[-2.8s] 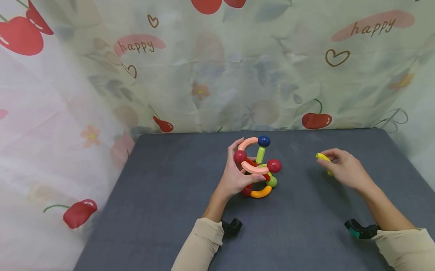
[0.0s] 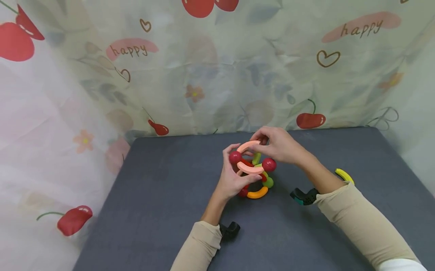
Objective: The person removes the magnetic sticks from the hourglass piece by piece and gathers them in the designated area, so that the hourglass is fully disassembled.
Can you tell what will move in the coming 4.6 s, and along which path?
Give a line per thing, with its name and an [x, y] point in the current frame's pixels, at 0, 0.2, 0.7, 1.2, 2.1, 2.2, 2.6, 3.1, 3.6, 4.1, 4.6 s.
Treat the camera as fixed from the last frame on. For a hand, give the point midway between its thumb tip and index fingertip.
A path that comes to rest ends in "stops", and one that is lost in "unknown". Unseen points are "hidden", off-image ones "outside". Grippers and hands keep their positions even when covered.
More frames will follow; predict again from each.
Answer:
pink curved magnetic stick: [248, 145] [251, 138] [332, 153] [340, 160] [356, 174] stops
red magnetic ball: [269, 165] [269, 165] [269, 165] [269, 165] [270, 163] [271, 163] [272, 160] [274, 153] [289, 140] [290, 144] [290, 144]
pink curved magnetic stick: [249, 169] [249, 169] [249, 169] [249, 169] [249, 169] [249, 169] [249, 169] [249, 169] [249, 169] [253, 164] [278, 141]
left hand: [246, 156] [246, 158] [248, 157] [254, 161] [245, 158] [245, 158] [245, 159] [245, 159] [245, 159] [245, 158] [245, 154]
right hand: [250, 145] [255, 139] [327, 153] unknown

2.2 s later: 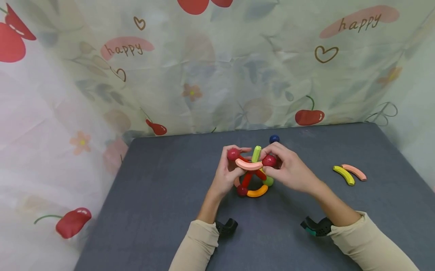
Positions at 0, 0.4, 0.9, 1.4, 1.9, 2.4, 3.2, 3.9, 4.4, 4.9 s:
red magnetic ball: [270, 161] [270, 158] [272, 151] [288, 138] [289, 141] stops
pink curved magnetic stick: [249, 166] [249, 166] [249, 166] [249, 166] [251, 163] [276, 139] [304, 160] [328, 178] stops
red magnetic ball: [233, 154] [233, 154] [233, 154] [233, 154] [233, 154] [234, 155] [242, 152] [248, 135] [298, 133] [299, 134]
right hand: [261, 163] [262, 158] [264, 148] [283, 136] [263, 157] [281, 147] unknown

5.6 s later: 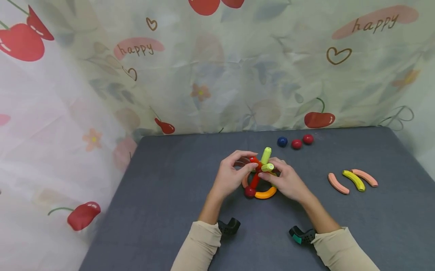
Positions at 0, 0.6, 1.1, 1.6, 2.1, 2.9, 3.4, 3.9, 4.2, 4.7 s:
red straight magnetic stick: [256, 162] [200, 163] [185, 171] stops
light green straight magnetic stick: [267, 167] [267, 167] [267, 167] [267, 167] [269, 167] [180, 159] [179, 163] [177, 167] stops
light green straight magnetic stick: [266, 155] [266, 155] [266, 155] [266, 155] [266, 155] [266, 155] [266, 155] [266, 156] [268, 156] [204, 158]
left hand: [255, 159] [200, 162] [185, 168] [250, 164] [272, 164] [179, 156] [193, 153] [266, 148] [268, 148] [206, 155]

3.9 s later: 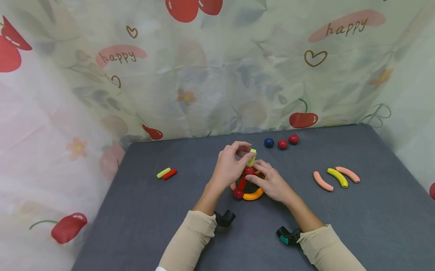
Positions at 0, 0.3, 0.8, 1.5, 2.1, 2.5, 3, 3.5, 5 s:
light green straight magnetic stick: [251, 157] [252, 158] [192, 162] [185, 170] [177, 178] stops
red magnetic ball: [248, 171] [248, 171] [248, 171] [248, 171] [248, 171] [248, 171] [260, 156] [292, 146] [290, 150]
left hand: [251, 149] [252, 150] [193, 159] [190, 169] [245, 169] [246, 169] [246, 170] [246, 170] [244, 187]
right hand: [244, 169] [244, 169] [244, 170] [244, 170] [243, 172] [244, 172] [255, 156] [288, 144] [259, 180]

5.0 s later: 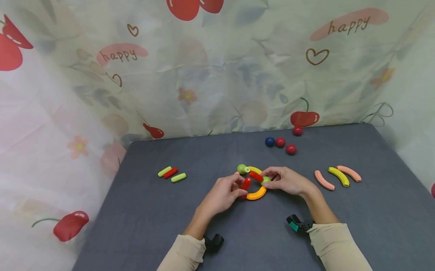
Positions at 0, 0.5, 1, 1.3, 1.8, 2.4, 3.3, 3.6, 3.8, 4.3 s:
red straight magnetic stick: [246, 184] [188, 158] stops
light green straight magnetic stick: [246, 169] [246, 169] [246, 169] [246, 170] [216, 154] [177, 154] stops
red straight magnetic stick: [256, 176] [256, 176] [256, 176] [256, 176] [256, 176] [256, 176] [257, 175] [252, 175] [224, 164] [196, 166]
left hand: [245, 186] [189, 161] [209, 159] [245, 170] [217, 156] [176, 153] [256, 173] [249, 171] [225, 163] [197, 165]

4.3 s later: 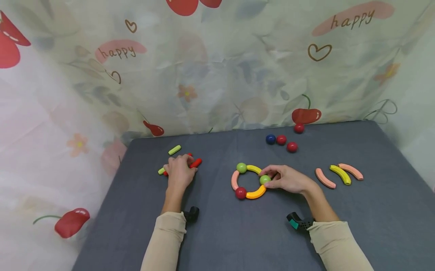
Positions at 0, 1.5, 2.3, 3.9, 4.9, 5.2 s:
yellow curved magnetic stick: [254, 169] [266, 181] [306, 177] [312, 182] stops
green magnetic ball: [241, 168] [250, 176] [251, 174] [296, 139] stops
pink curved magnetic stick: [235, 179] [237, 183] [238, 176] [240, 174] [259, 160] [292, 160]
red magnetic ball: [241, 193] [236, 199] [233, 191] [233, 191] [240, 179] [238, 177]
orange curved magnetic stick: [257, 194] [252, 206] [245, 202] [245, 202] [246, 195] [246, 192]
green magnetic ball: [265, 180] [266, 196] [261, 199] stops
left hand: [197, 163] [246, 174] [240, 174] [245, 172] [243, 177] [241, 175]
right hand: [260, 178] [260, 173] [295, 176] [292, 137] [262, 163] [291, 161]

